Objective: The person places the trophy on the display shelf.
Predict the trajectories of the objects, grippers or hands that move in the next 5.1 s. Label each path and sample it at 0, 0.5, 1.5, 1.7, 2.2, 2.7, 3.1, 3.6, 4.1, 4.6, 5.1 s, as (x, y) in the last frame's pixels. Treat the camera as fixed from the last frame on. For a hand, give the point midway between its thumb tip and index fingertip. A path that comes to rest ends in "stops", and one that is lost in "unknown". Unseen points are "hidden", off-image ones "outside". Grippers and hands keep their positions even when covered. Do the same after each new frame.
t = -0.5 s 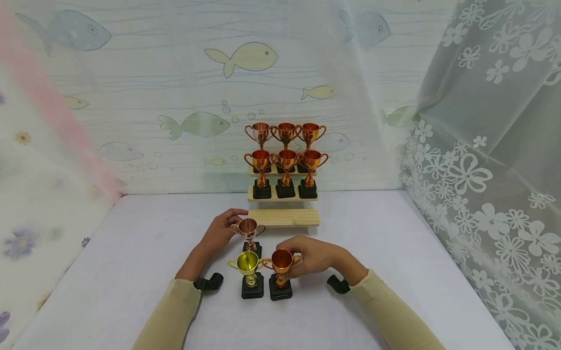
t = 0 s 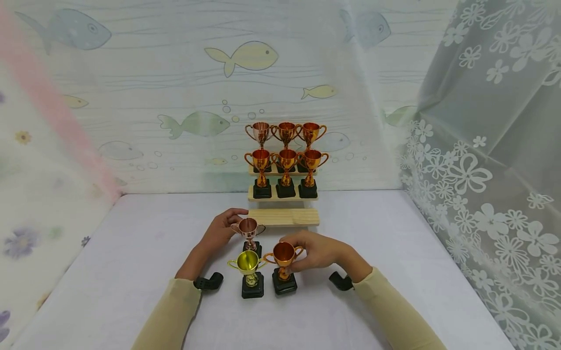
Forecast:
orange-bronze trophy with black base: (284, 267) (287, 254) (280, 208) (275, 204) (268, 199) (263, 199) stops
right hand: (281, 267) (283, 253) (278, 211) (274, 207) (266, 201) (262, 200) (260, 201) (261, 202) (266, 205) (267, 215) (261, 228)

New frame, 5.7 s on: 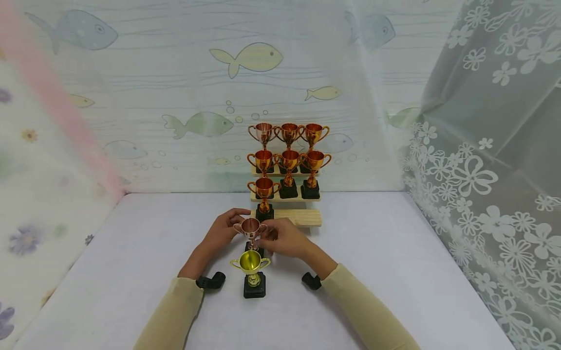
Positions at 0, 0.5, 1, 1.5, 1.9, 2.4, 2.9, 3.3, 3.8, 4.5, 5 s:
rose-gold trophy with black base: (252, 239) (252, 239) (252, 239) (257, 237) (262, 233) (270, 229) (278, 221) (284, 215) (287, 210) (290, 206) (290, 202)
right hand: (255, 242) (253, 244) (252, 242) (256, 241) (262, 238) (270, 232) (279, 224) (284, 219) (288, 214) (289, 209) (290, 207)

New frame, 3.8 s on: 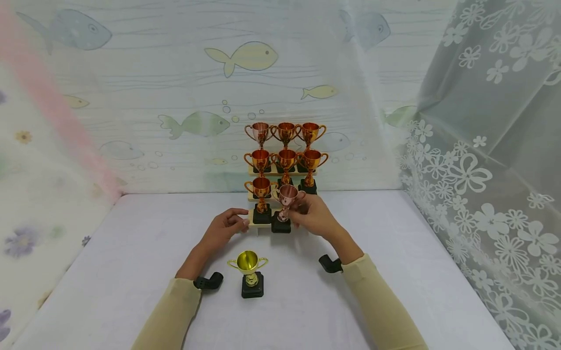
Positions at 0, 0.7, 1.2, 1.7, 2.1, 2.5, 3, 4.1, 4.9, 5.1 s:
right hand: (285, 213) (286, 208) (287, 206) (286, 203) (287, 203) (293, 203) (287, 212) (257, 268) (249, 278) (249, 277)

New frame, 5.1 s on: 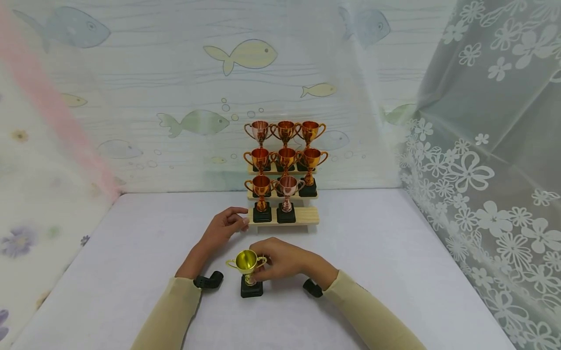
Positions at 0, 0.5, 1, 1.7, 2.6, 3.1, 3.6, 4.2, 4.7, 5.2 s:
yellow-gold trophy with black base: (249, 272) (251, 269) (260, 261) (284, 234) (307, 210) (311, 203) (309, 201) stops
right hand: (248, 275) (250, 271) (258, 261) (281, 236) (304, 213) (309, 206) stops

